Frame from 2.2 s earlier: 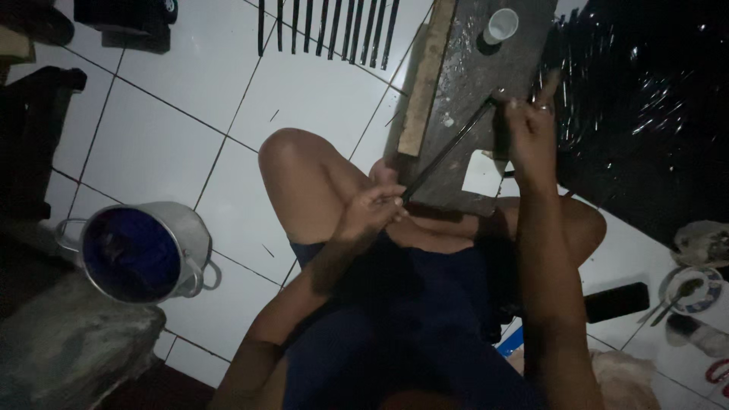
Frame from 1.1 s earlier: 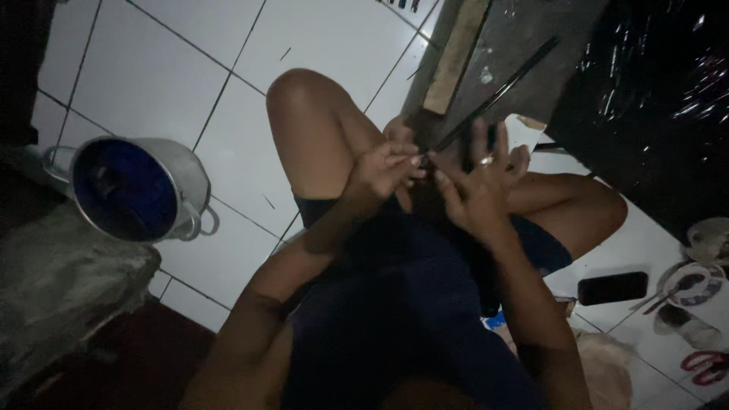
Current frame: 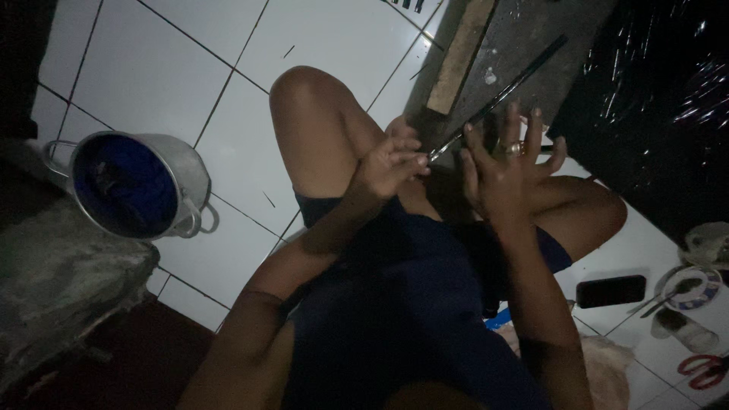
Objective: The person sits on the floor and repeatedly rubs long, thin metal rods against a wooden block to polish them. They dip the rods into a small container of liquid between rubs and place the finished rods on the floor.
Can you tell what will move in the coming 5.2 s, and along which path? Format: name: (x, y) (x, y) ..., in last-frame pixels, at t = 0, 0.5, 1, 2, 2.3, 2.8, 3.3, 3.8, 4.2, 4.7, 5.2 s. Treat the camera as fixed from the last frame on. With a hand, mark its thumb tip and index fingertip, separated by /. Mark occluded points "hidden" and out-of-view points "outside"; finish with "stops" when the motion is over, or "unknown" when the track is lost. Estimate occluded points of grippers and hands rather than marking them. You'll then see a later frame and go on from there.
thin glossy black rod: (497, 98) (500, 100) (492, 106) outside outside outside stops
thin glossy black rod: hidden hidden hidden hidden hidden hidden (586, 132) (579, 155) (607, 169) (544, 136) (513, 97)
left hand: (421, 161)/(419, 146) (420, 161)/(419, 148) (420, 161)/(418, 147) outside outside outside (222, 54)/(234, 72) (316, 14)/(329, 46) (497, 174)/(509, 167) (476, 194)/(485, 194) (440, 171)/(442, 160)
right hand: (462, 156)/(467, 133) (508, 122)/(513, 98) (549, 83)/(553, 61) (508, 111)/(526, 81) (501, 104)/(524, 75) (535, 97)/(566, 70) (599, 134)/(684, 129) (595, 145)/(674, 169) (576, 172)/(667, 150) (540, 145)/(555, 89) (569, 52)/(664, 2)

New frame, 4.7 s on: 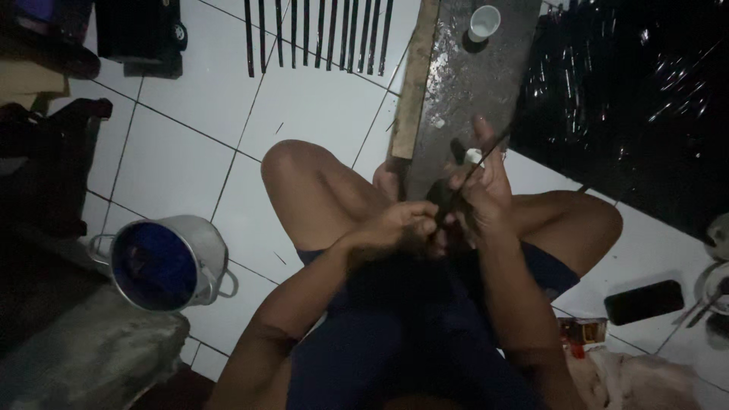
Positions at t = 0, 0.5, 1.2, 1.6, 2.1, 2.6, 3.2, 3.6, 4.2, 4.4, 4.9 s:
thin glossy black rod: (478, 165) (451, 136) (444, 139) (440, 132) (435, 143) (440, 142) (441, 142) (440, 142) (438, 136) stops
left hand: (433, 226)/(446, 225) (405, 210)/(410, 199) (401, 202)/(402, 194) (400, 199)/(399, 198) (387, 209)/(395, 197) (390, 206)/(395, 195) (390, 208)/(397, 196) (389, 207)/(394, 197) (388, 202)/(393, 196) (387, 203)/(395, 198) (383, 197)/(396, 196)
right hand: (466, 176)/(481, 123) (484, 92)/(550, 38) (525, 63)/(561, 17) (488, 53)/(490, 32) (486, 44)/(495, 23) (534, 62)/(536, 37) (495, 101)/(480, 103) (437, 175)/(435, 166) (416, 207)/(408, 194) (419, 201)/(411, 185) (408, 213)/(400, 199)

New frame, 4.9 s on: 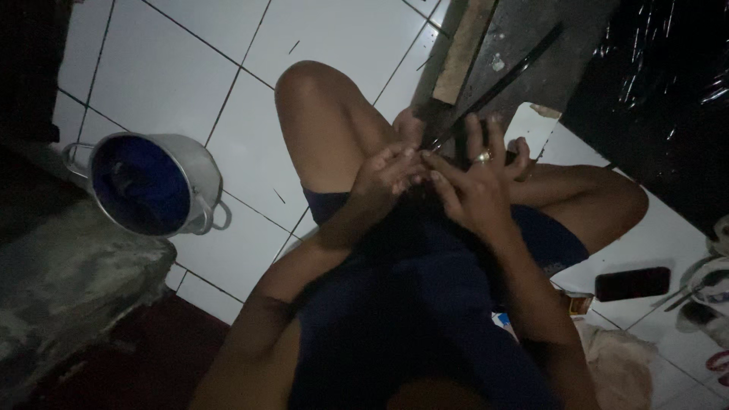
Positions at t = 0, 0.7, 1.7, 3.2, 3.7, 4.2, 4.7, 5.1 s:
thin glossy black rod: (496, 89) (495, 87) (492, 89) outside outside stops
left hand: (411, 149)/(422, 150) (415, 156)/(415, 148) (410, 154)/(410, 146) outside (238, 9)/(238, 12) (317, 20)/(324, 47) (424, 70)/(428, 81) (458, 98)/(459, 96)
right hand: (436, 173)/(430, 156) (444, 159)/(444, 142) (560, 52)/(561, 33) (480, 133)/(504, 103) (575, 111)/(633, 89) (675, 113)/outside (675, 107)/outside (722, 120)/outside

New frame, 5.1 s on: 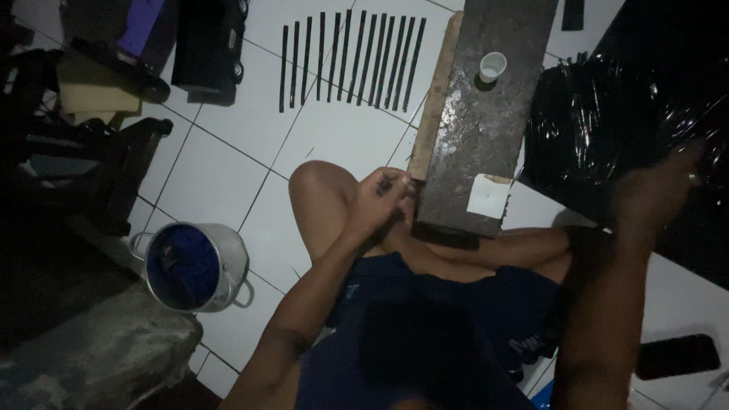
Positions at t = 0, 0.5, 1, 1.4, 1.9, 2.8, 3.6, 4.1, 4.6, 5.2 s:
thin glossy black rod: hidden (529, 202) (469, 181) (456, 170) (452, 171) (446, 176) (456, 163) (457, 159) stops
left hand: (405, 180)/(408, 178) (470, 222)/(473, 178) (411, 221)/(420, 209) (400, 217)/(406, 204) (406, 222)/(410, 221) (404, 219)/(409, 232) (404, 212)/(409, 228) (404, 214)/(409, 218) (405, 218)/(416, 216) (394, 210)/(413, 216)
right hand: (648, 167)/(686, 140) (594, 208)/(651, 174) (525, 144)/(552, 105) (507, 134)/(525, 98) (494, 120)/(512, 77) (481, 85)/(493, 76) (513, 115)/(500, 118) (467, 164)/(464, 157) (434, 210)/(431, 198) (416, 224)/(409, 211)

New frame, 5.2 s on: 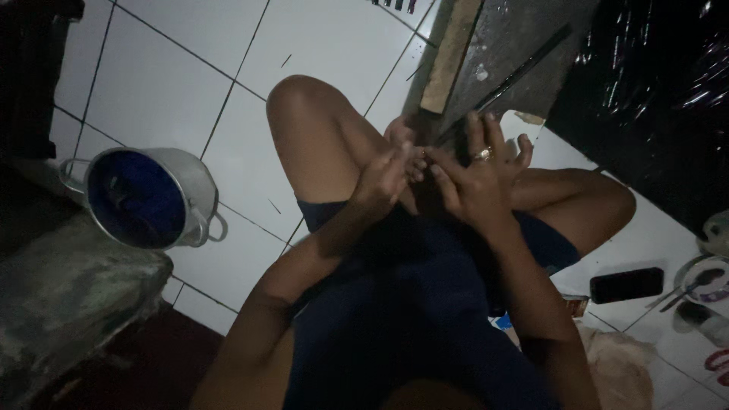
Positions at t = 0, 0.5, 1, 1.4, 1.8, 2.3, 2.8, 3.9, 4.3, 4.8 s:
thin glossy black rod: (501, 88) (498, 94) (492, 95) (491, 95) (495, 88) (476, 89) outside outside stops
left hand: (410, 149)/(429, 156) (420, 157)/(427, 160) (415, 158)/(421, 161) (416, 157)/(421, 160) (417, 155)/(424, 157) (397, 149)/(405, 147) outside (241, 31)/(241, 45) (221, 69)/(232, 82) (389, 90)/(387, 81)
right hand: (435, 168)/(429, 152) (504, 112)/(502, 95) (537, 79)/(536, 63) (571, 54)/(568, 35) (488, 121)/(486, 110) (468, 152)/(462, 132) (481, 143)/(489, 123) (556, 122)/(593, 94) (628, 119)/(707, 95) (654, 119)/(716, 93)

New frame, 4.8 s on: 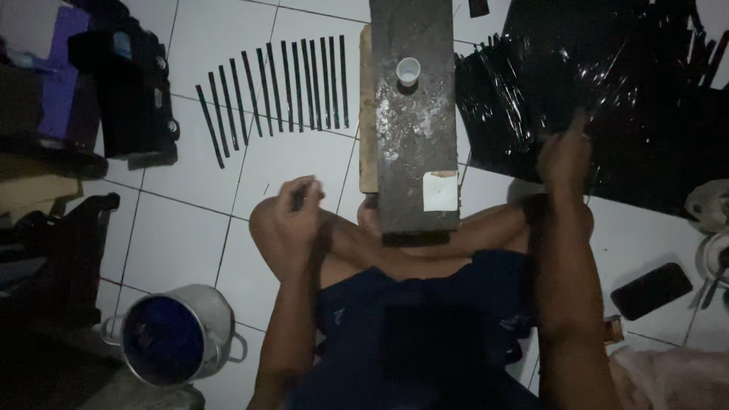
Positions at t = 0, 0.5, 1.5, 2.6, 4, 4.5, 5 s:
thin glossy black rod: hidden hidden (431, 175) (409, 185) (411, 165) stops
left hand: (318, 190)/(315, 184) (338, 198)/(346, 200) (403, 223)/(410, 220) (379, 228)/(387, 232) (376, 221)/(385, 233) (379, 224)/(383, 229) (373, 224)/(385, 227)
right hand: (551, 142)/(584, 110) (564, 138)/(586, 116) (459, 138)/(475, 90) (421, 93)/(420, 75) (456, 112)/(440, 113) (423, 176)/(417, 169) (403, 211)/(395, 195)

